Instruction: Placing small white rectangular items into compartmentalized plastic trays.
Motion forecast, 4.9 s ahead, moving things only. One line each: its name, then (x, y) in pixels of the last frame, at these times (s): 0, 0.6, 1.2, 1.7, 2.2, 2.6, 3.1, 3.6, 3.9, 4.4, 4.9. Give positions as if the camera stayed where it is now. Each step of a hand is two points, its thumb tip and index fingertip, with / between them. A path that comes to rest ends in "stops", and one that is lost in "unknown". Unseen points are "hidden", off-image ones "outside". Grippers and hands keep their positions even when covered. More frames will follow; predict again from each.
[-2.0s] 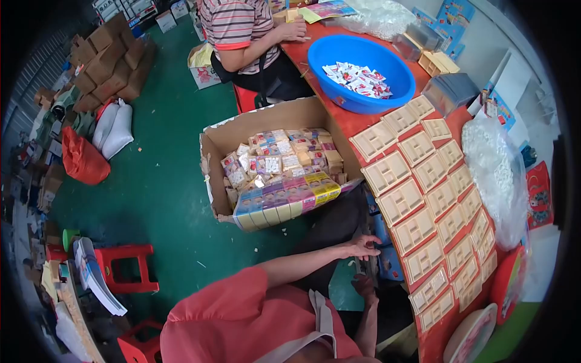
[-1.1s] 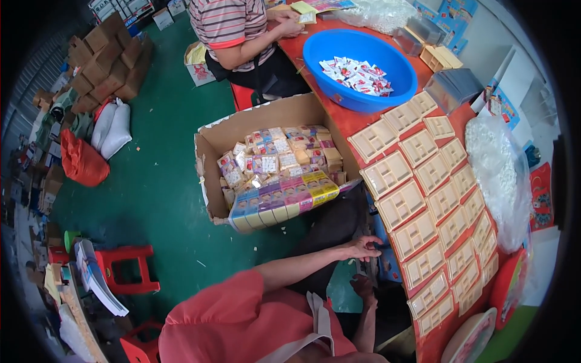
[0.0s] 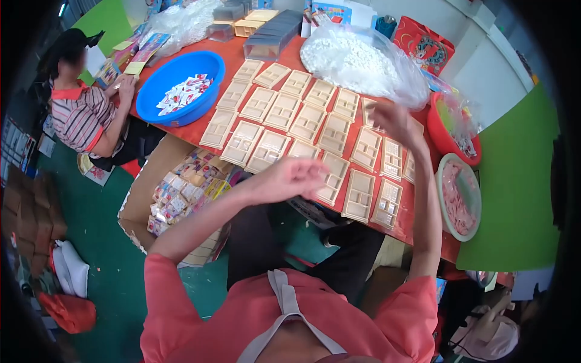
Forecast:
handful of small white pieces: hidden hidden hidden hidden hidden (342, 50) (343, 49) (345, 48) (332, 65) (331, 101) (336, 103)
handful of small white pieces: hidden hidden hidden hidden (377, 56) (365, 57) (369, 58) (385, 57) (392, 88) (382, 124) (378, 120)
left hand: (319, 185)/(329, 173) (341, 59)/(339, 57) (357, 64)/(355, 52) (349, 31)/(349, 30) (354, 30)/(356, 32) (345, 38)/(350, 38) (355, 33)/(357, 33) (353, 33)/(355, 34) (338, 50)/(341, 54) (341, 90)/(339, 91) (343, 93)/(342, 91)
right hand: (373, 115)/(369, 110) (366, 66)/(372, 58) (361, 55)/(362, 52) (359, 46)/(353, 47) (379, 45)/(377, 46) (366, 44)/(363, 45) (375, 48)/(370, 48) (388, 49)/(381, 49) (393, 73)/(388, 74) (382, 110)/(379, 109) (376, 109)/(374, 108)

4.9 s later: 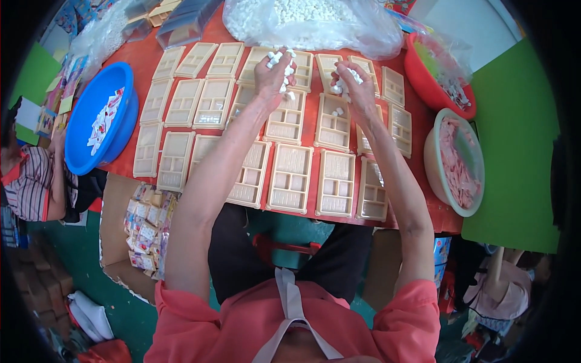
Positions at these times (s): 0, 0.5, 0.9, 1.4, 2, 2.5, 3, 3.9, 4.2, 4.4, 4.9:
handful of small white pieces: (283, 69) (283, 72) (278, 65) (269, 76) (276, 142) (278, 148) (267, 138) (249, 134) (256, 136) (262, 138) (270, 142)
handful of small white pieces: (345, 80) (343, 82) (345, 81) (348, 86) (316, 134) (309, 147) (310, 148) (345, 155) (349, 153) (347, 158) (344, 154)
left hand: (290, 55)/(288, 52) (290, 58)/(289, 56) (284, 54)/(283, 50) (276, 66)/(280, 66) (288, 149)/(289, 146) (284, 158)/(288, 146) (280, 149)/(279, 143) (268, 143)/(264, 141) (276, 146)/(271, 144) (280, 148)/(275, 146) (289, 152)/(283, 152)
right hand: (339, 67)/(337, 65) (338, 69)/(336, 68) (340, 68)/(337, 69) (343, 73)/(339, 73) (298, 141)/(299, 142) (302, 159)/(302, 148) (307, 159)/(305, 148) (336, 167)/(339, 158) (340, 168)/(345, 158) (341, 168)/(341, 153) (338, 164)/(345, 157)

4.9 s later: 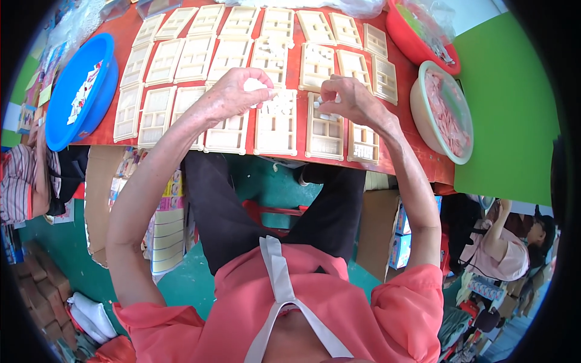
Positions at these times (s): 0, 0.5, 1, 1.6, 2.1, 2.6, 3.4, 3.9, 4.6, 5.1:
handful of small white pieces: (255, 85) (262, 88) (266, 92) (265, 92) (264, 92) (323, 95) (304, 94) (302, 81) (267, 71) (276, 74)
handful of small white pieces: (330, 99) (327, 95) (365, 106) hidden hidden hidden hidden hidden hidden hidden
beige compartment tray: (364, 137) (364, 137) (364, 137) (370, 135) (376, 132) stops
left hand: (275, 93)/(269, 95) (283, 96)/(277, 98) (287, 100)/(281, 101) (286, 101)/(281, 102) (284, 100)/(279, 102) (336, 107)/(328, 100) (328, 84)/(318, 90) (321, 65)/(316, 71) (277, 46)/(280, 59) (293, 60)/(295, 62)
right hand: (325, 109)/(332, 101) (321, 103)/(324, 98) (360, 111)/(361, 107) (347, 101)/(346, 95) (318, 94)/(319, 90) (376, 111)/(375, 104) (331, 114)/(333, 104) (325, 125)/(325, 118) (325, 114)/(326, 113) (387, 112)/(389, 106)

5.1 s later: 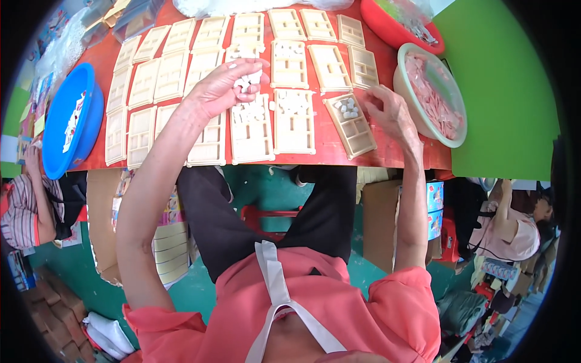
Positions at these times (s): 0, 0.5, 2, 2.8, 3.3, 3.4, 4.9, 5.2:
handful of small white pieces: (248, 80) (247, 80) (333, 92) (320, 85) (321, 85) (322, 84) hidden hidden
left hand: (262, 64)/(266, 65) (259, 61)/(264, 66) (356, 85)/(353, 89) (338, 64)/(339, 73) (322, 64)/(332, 66) (323, 65)/(332, 66) (244, 49)/(244, 50) (233, 48)/(235, 50)
right hand: (370, 102)/(372, 96) (284, 104)/(283, 96) (362, 109)/(362, 104) (357, 113)/(357, 106) (330, 90)/(327, 76) (329, 88)/(327, 75) (269, 46)/(269, 42) (251, 55)/(249, 51)

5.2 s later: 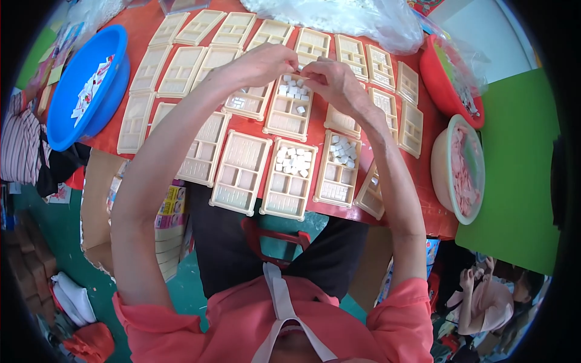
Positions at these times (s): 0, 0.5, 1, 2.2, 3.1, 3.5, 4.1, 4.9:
left hand: (292, 67)/(292, 67) (242, 145)/(247, 140) (260, 128)/(265, 121) (381, 74)/(382, 75) (263, 190)/(275, 130) (247, 214)/(253, 169) (266, 205)/(272, 173) (276, 214)/(280, 199)
right hand: (309, 80)/(307, 74) (305, 105)/(304, 102) (303, 65)/(299, 61) (406, 98)/(407, 93) (371, 178)/(375, 162) (348, 159)/(349, 148) (345, 144)/(343, 134) (367, 9)/(366, 6)

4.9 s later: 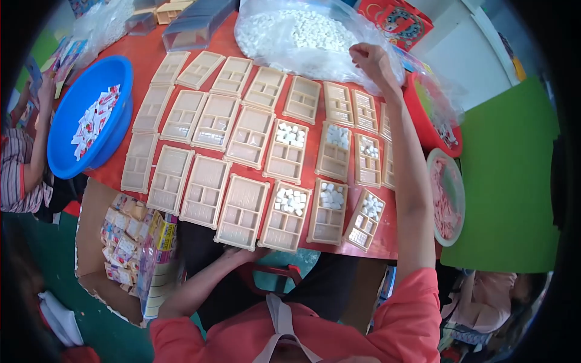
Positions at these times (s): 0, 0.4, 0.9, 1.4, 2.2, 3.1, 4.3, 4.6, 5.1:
handful of small white pieces: hidden (314, 34) (347, 33) (404, 129) (395, 151) (393, 150) (393, 150) (393, 150) hidden
a few small white pieces: hidden hidden hidden hidden hidden hidden hidden (388, 124) (383, 138)
right hand: (352, 54)/(351, 51) (311, 41)/(317, 33) (352, 27)/(348, 27) (397, 127)/(397, 128) (397, 151)/(398, 142) (382, 125)/(382, 117) (361, 36)/(359, 35) (379, 124)/(379, 120) (374, 144)/(375, 139)

